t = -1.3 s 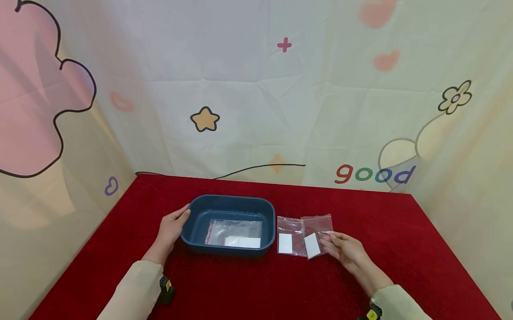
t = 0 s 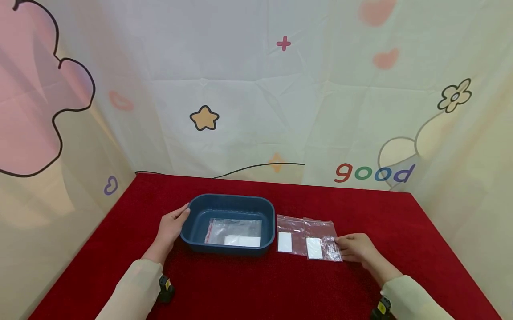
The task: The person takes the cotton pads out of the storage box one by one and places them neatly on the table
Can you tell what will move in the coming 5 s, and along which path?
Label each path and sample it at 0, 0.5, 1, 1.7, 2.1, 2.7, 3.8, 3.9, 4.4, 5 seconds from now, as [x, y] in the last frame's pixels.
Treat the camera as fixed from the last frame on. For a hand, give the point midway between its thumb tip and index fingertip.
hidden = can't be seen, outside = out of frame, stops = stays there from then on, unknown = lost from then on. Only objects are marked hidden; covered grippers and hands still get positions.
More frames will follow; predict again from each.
right hand: [333, 236] [332, 238] [333, 240] [336, 234] [336, 222] [316, 200] [276, 183] [272, 183] [257, 185] [244, 194]

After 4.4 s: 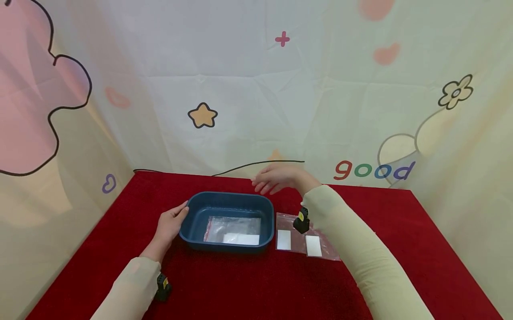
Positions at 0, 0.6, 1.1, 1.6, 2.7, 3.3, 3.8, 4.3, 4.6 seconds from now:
large clear zip bag with cotton pad: [233, 230] [233, 230] [233, 230] [233, 230] [233, 230] [232, 230] [230, 225] [231, 221] [234, 218]
right hand: [256, 183] [243, 192] [239, 199] [235, 205] [239, 215] [239, 214] [237, 208] [235, 204] [236, 201]

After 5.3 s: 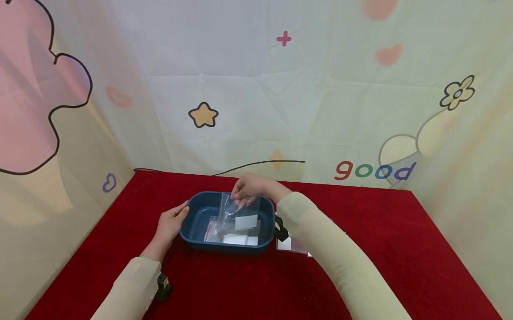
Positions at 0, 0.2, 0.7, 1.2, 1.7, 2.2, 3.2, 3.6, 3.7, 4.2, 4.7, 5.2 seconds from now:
large clear zip bag with cotton pad: [239, 212] [238, 211] [243, 214] [249, 216] [260, 219] [273, 221] [311, 217] [327, 219] [331, 218] [338, 232] [343, 237] [348, 239]
right hand: [237, 196] [237, 196] [241, 199] [250, 198] [265, 199] [278, 200] [317, 199] [332, 201] [336, 201] [343, 214] [349, 223] [352, 227]

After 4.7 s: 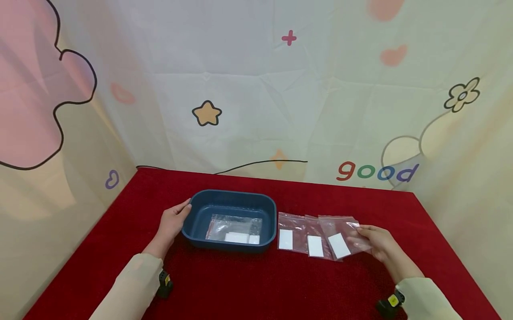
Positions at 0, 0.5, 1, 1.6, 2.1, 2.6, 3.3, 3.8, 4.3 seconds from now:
large clear zip bag with cotton pad: [345, 237] [349, 240] [354, 241] [355, 241] [356, 242] [357, 242] [356, 243] [357, 242] [357, 237]
right hand: [351, 224] [353, 227] [361, 231] [365, 235] [365, 237] [366, 238] [367, 238] [368, 238] [369, 234]

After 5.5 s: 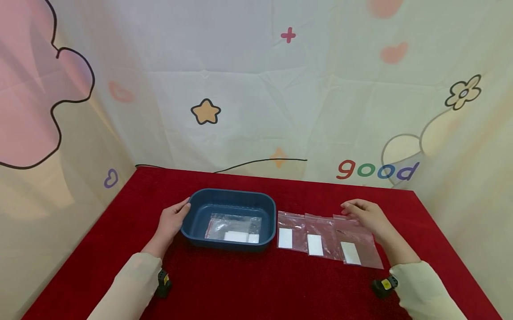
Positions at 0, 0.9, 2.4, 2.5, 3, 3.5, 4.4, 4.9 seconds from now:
right hand: [339, 203] [304, 191] [250, 189] [247, 190] [240, 195] [237, 205] [239, 217] [239, 215]

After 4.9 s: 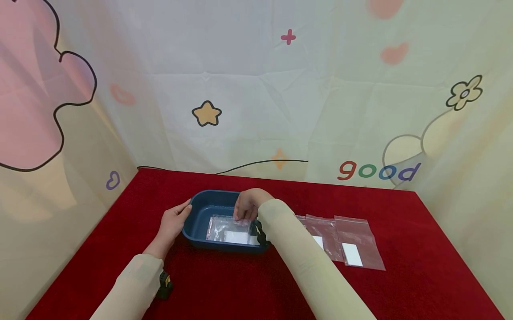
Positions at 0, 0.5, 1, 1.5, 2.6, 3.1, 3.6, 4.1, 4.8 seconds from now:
small clear zip bag with cotton pad: [230, 229] [230, 222] [237, 212] [241, 204] [258, 205] [267, 210] [282, 216] [298, 218] [321, 224]
right hand: [240, 217] [241, 208] [247, 199] [252, 193] [273, 199] [281, 208] [293, 214] [310, 217] [330, 223]

